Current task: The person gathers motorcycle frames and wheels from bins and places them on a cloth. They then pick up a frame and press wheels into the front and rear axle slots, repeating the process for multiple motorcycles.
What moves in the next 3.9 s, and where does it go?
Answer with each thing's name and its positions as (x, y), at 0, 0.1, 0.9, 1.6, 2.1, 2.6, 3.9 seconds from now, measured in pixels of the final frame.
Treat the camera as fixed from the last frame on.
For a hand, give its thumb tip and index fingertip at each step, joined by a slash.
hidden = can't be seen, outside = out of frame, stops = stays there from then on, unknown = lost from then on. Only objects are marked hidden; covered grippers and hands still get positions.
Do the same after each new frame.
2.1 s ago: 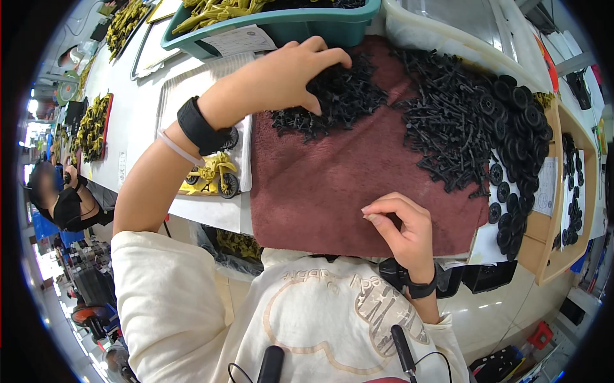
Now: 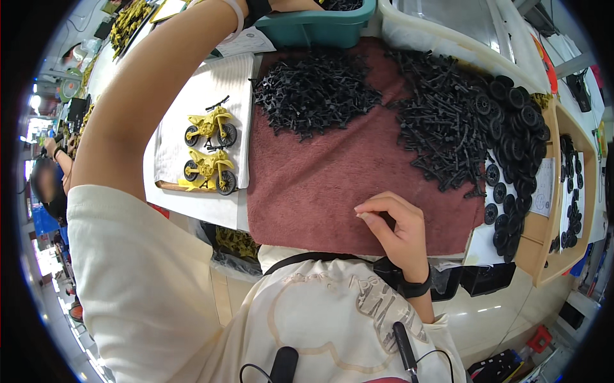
left hand: (324, 21)/(305, 31) (337, 21)/(320, 34) (350, 13)/(341, 28) (341, 20)/(346, 20) (345, 18)/(347, 11) (347, 14)/(337, 7) outside

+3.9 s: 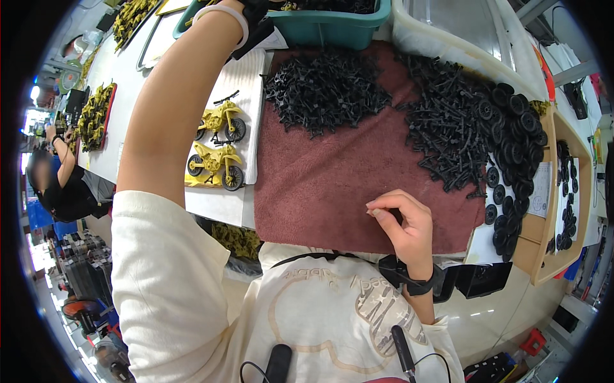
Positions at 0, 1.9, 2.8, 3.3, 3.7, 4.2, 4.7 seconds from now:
handful of small black plastic parts: hidden hidden (316, 49) (332, 60) (339, 67) (336, 61) (327, 51)
left hand: outside outside (355, 36)/(348, 38) (341, 85)/(330, 52) (335, 86)/(345, 50) (331, 76)/(351, 51) (331, 74)/(345, 54)

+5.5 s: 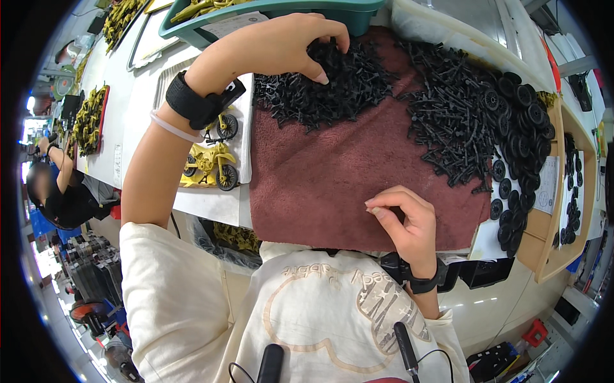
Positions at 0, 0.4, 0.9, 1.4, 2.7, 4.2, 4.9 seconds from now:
handful of small black plastic parts: (324, 54) (315, 30) (319, 59) hidden hidden hidden hidden
left hand: (321, 77)/(340, 50) (313, 53)/(323, 38) (318, 69)/(337, 48) (299, 52)/(307, 32) outside outside outside

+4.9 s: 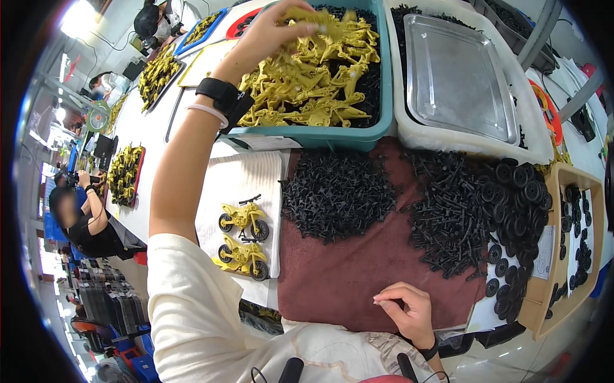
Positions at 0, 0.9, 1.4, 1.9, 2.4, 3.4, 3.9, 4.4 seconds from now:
yellow motorcycle frame half: hidden hidden hidden (406, 284) (480, 272) (383, 344) (345, 322) (340, 317)
yellow motorcycle frame half: hidden hidden hidden (411, 286) (483, 274) (389, 343) (351, 319) (346, 317)
yellow motorcycle frame half: hidden hidden hidden (403, 234) (431, 211) (421, 206) stops
yellow motorcycle frame half: hidden hidden hidden (407, 237) (435, 214) (427, 209) stops
yellow motorcycle frame half: hidden hidden hidden (423, 251) (482, 203) (453, 205) stops
yellow motorcycle frame half: hidden hidden hidden (427, 252) (486, 203) (458, 203) stops
left hand: (311, 26)/(310, 14) (299, 31)/(297, 26) (234, 0)/outside (415, 267)/(421, 242) (490, 196)/(486, 187) (383, 364)/(414, 298) (360, 340)/(376, 293) (356, 333)/(356, 301)
right hand: (381, 301)/(377, 298) (381, 298)/(379, 294) (383, 299)/(380, 294) (425, 306)/(443, 251) (471, 293)/(484, 272) (400, 337)/(404, 329) (361, 332)/(365, 313) (355, 329)/(359, 320)

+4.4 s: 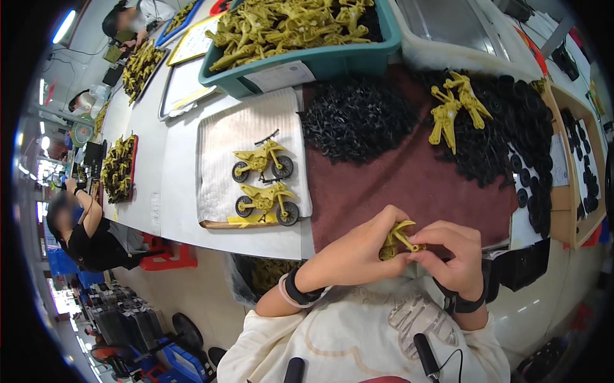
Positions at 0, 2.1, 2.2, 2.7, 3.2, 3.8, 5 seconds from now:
yellow motorcycle frame half: (391, 243) (399, 247) (403, 250) (354, 229) (353, 232) (351, 196) (351, 196)
yellow motorcycle frame half: (398, 241) (407, 245) (411, 249) (436, 241) (433, 211) (359, 224) (368, 222)
yellow motorcycle frame half: (443, 115) (443, 115) (443, 115) (443, 115) (443, 115) (443, 115) (411, 248)
yellow motorcycle frame half: (449, 115) (449, 115) (449, 115) (449, 115) (449, 115) (449, 115) (416, 250)
left hand: (413, 259)/(403, 223) (404, 266)/(413, 261) (411, 276)/(418, 261) (359, 239)/(325, 235) (335, 242)/(349, 215) (356, 225)/(353, 182) (428, 318)/(419, 198)
right hand: (412, 253)/(415, 238) (420, 268)/(425, 253) (421, 272)/(427, 257) (467, 248)/(471, 231) (461, 229)/(463, 214) (386, 246)/(385, 233) (432, 266)/(427, 250)

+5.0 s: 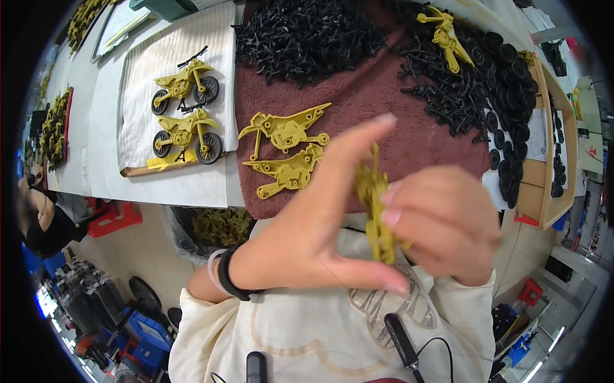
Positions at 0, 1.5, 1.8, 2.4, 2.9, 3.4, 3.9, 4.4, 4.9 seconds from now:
yellow motorcycle frame half: (371, 201) (315, 167) (362, 181) (369, 115) (371, 121) stops
yellow motorcycle frame half: (380, 205) (377, 162) stops
yellow motorcycle frame half: (444, 38) (444, 38) (444, 38) (444, 38) (444, 38) (444, 38) (446, 27) (473, 189) (449, 205)
yellow motorcycle frame half: (449, 37) (449, 37) (449, 37) (449, 37) (449, 37) (449, 37) (451, 29) (490, 198) (460, 207)
left hand: (394, 297)/(385, 133) (301, 166)/(290, 126) (352, 189)/(354, 160) (320, 168)/(307, 109) (324, 177)/(315, 115) (318, 183)/(301, 114) (362, 194)/(392, 145) (375, 234)/(407, 109) (402, 246)/(386, 155)
right hand: (399, 229)/(397, 208) (384, 181)/(392, 151) (381, 191)/(384, 146) (370, 120)/(350, 97) (409, 162)/(414, 135) (421, 159)/(427, 131) (433, 40)/(438, 11) (395, 230)/(408, 138) (367, 262)/(399, 219)

